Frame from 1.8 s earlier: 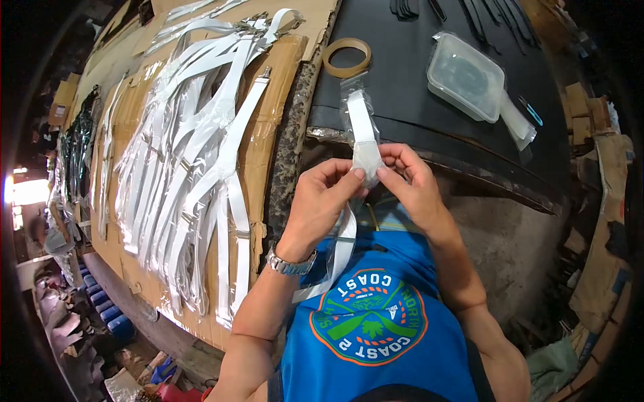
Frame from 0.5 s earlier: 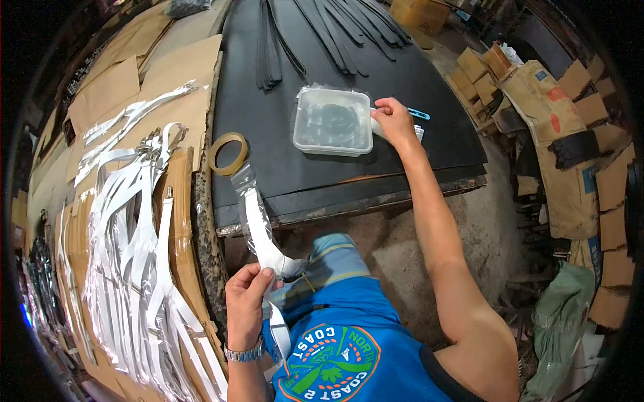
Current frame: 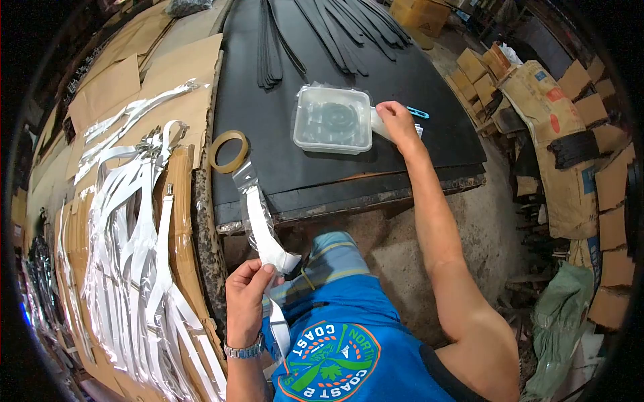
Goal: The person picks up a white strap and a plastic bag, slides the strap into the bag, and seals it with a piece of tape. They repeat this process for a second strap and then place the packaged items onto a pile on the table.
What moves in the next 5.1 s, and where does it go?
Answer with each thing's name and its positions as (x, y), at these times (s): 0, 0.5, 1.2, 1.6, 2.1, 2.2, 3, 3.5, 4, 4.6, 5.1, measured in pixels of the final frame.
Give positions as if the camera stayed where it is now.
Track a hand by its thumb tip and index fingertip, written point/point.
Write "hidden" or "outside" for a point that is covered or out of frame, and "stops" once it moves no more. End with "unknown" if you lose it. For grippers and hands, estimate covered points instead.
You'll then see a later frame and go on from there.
white suspender strap in clear plastic wrap: (274, 256) (277, 259) (276, 258) (274, 258) (274, 257) (274, 257) (262, 251) (264, 254) (266, 253) (263, 254) (278, 240)
left hand: (270, 266)/(276, 264) (272, 268)/(276, 268) (271, 266)/(276, 265) (268, 266)/(274, 264) (268, 266)/(274, 264) (269, 266)/(275, 265) (263, 262)/(268, 258) (264, 268)/(264, 261) (264, 269)/(265, 262) (267, 265)/(269, 265) (287, 268)/(280, 268)
right hand: (378, 108)/(380, 106) (370, 107)/(370, 113) (370, 110)/(377, 113) (377, 114)/(376, 117) (392, 114)/(386, 117) (395, 113)/(389, 117) (283, 260)/(287, 234) (274, 260)/(280, 242) (273, 261)/(278, 238) (270, 258)/(269, 222) (273, 241)/(270, 194)

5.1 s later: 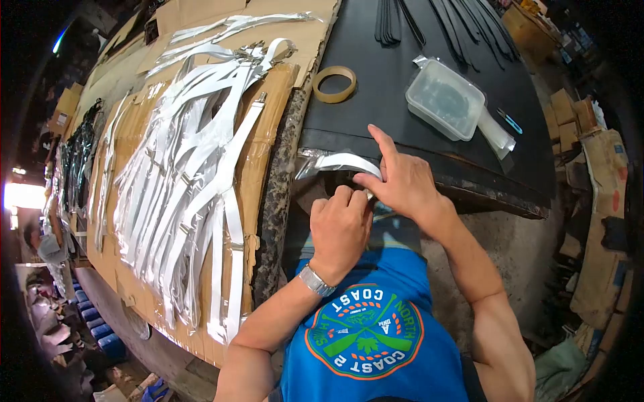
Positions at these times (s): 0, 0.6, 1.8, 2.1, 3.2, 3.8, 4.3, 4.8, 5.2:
white suspender strap in clear plastic wrap: (370, 179) (421, 168) outside hidden outside outside (227, 32) stops
left hand: (367, 210)/(362, 206) (371, 199)/(337, 143) (299, 102)/(223, 45) outside outside (135, 19)/(137, 26) (170, 51)/(171, 63) (132, 16)/(130, 17) unknown
right hand: (365, 178)/(378, 132) (446, 123)/(435, 95) unknown

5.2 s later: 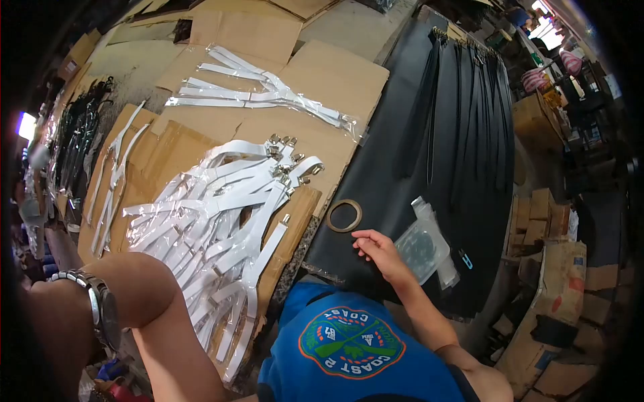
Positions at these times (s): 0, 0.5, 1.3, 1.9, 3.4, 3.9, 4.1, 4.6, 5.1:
long clear plastic bag: hidden hidden hidden (447, 280) (443, 275) (445, 282) (446, 287) (410, 329) (353, 326)
right hand: (361, 240)/(354, 236) (357, 277)/(350, 270) (378, 349)/(374, 343) (446, 291)/(453, 287) (440, 286)/(442, 287) (446, 294)/(447, 292) (454, 299)/(453, 297) (400, 329)/(398, 323) (364, 331)/(357, 317)

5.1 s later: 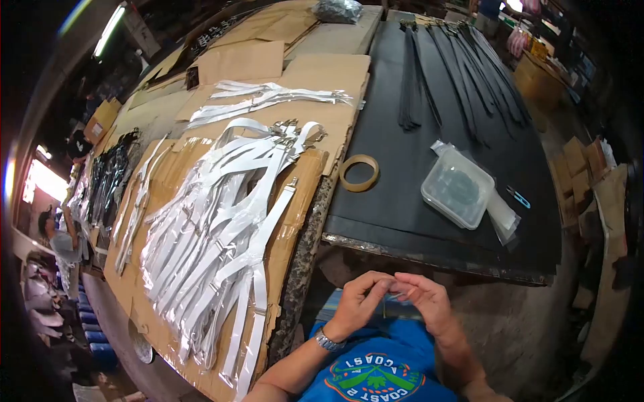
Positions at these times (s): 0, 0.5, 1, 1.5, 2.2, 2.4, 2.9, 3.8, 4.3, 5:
long clear plastic bag: (394, 289) (389, 278) (395, 294) (400, 292) (402, 286) (405, 288) (402, 293) (382, 275) (374, 275) (382, 285)
left hand: (389, 286)/(393, 280) (384, 284)/(384, 284) (393, 286)/(394, 287) (402, 287)/(401, 290) (399, 288)/(401, 290) (397, 295)/(401, 291) (403, 284)/(401, 283) (377, 247)/(378, 246) (360, 239)/(362, 240) (377, 273)/(379, 269)
right hand: (410, 290)/(398, 275) (394, 280)/(395, 274) (395, 281)/(397, 279) (404, 276)/(406, 276) (409, 271)/(412, 273) (412, 267)/(416, 271) (409, 274)/(412, 270) (393, 284)/(395, 276) (395, 290)/(396, 283) (383, 297)/(391, 277)

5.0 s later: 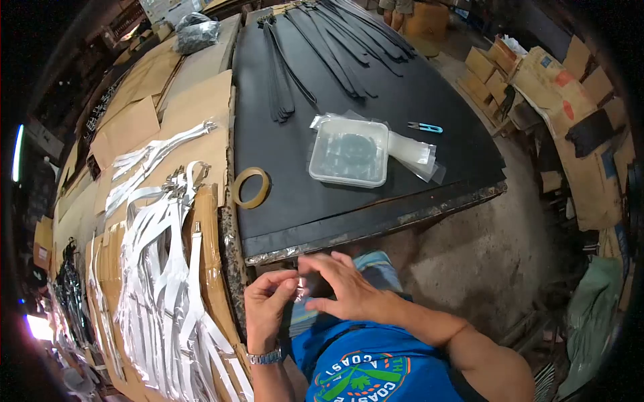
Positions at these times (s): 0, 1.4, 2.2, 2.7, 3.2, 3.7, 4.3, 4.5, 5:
long clear plastic bag: (303, 287) (310, 266) (314, 261) (312, 256) (310, 242) (316, 239) (302, 192) (314, 79) (429, 34)
left hand: (291, 280)/(294, 274) (247, 269)/(248, 265) (248, 273)/(253, 273) (239, 265)/(254, 278) (244, 255)/(253, 255) (252, 258)/(253, 258) (226, 194)/(228, 194) (182, 64)/(195, 67) (239, 3)/(254, 13)
right hand: (312, 299)/(307, 277) (366, 260)/(365, 256) (368, 237)/(368, 237) (365, 227)/(370, 233) (373, 203)/(372, 205) (371, 211)/(371, 209) (394, 190)/(391, 195) (444, 93)/(431, 96) (547, 76)/(532, 90)

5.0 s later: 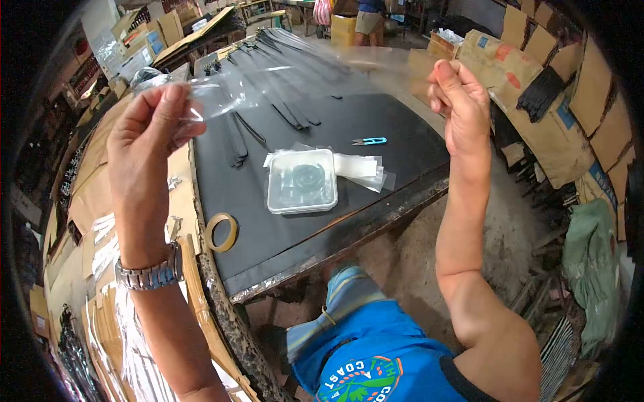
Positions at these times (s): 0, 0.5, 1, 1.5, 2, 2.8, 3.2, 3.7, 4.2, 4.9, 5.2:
long clear plastic bag: (314, 72) (312, 238) (309, 247) (311, 247) (308, 251) (310, 257) (311, 254) (298, 256) (257, 247) (257, 257) (266, 243)
left hand: (171, 89)/(185, 91) (236, 261)/(247, 265) (249, 279)/(249, 277) (254, 282)/(255, 277) (258, 281)/(257, 277) (256, 287)/(262, 295) (257, 290)/(262, 295) (253, 303)/(254, 300) (225, 292)/(224, 290) (279, 305)/(274, 294) (193, 293)/(179, 285)
right hand: (444, 61)/(435, 79) (374, 194)/(375, 201) (360, 207)/(360, 211) (362, 206)/(362, 211) (357, 216)/(358, 217) (353, 211)/(356, 217) (352, 203)/(359, 211) (329, 199)/(335, 206) (289, 249)/(290, 245) (282, 287)/(277, 289) (285, 285)/(281, 284)

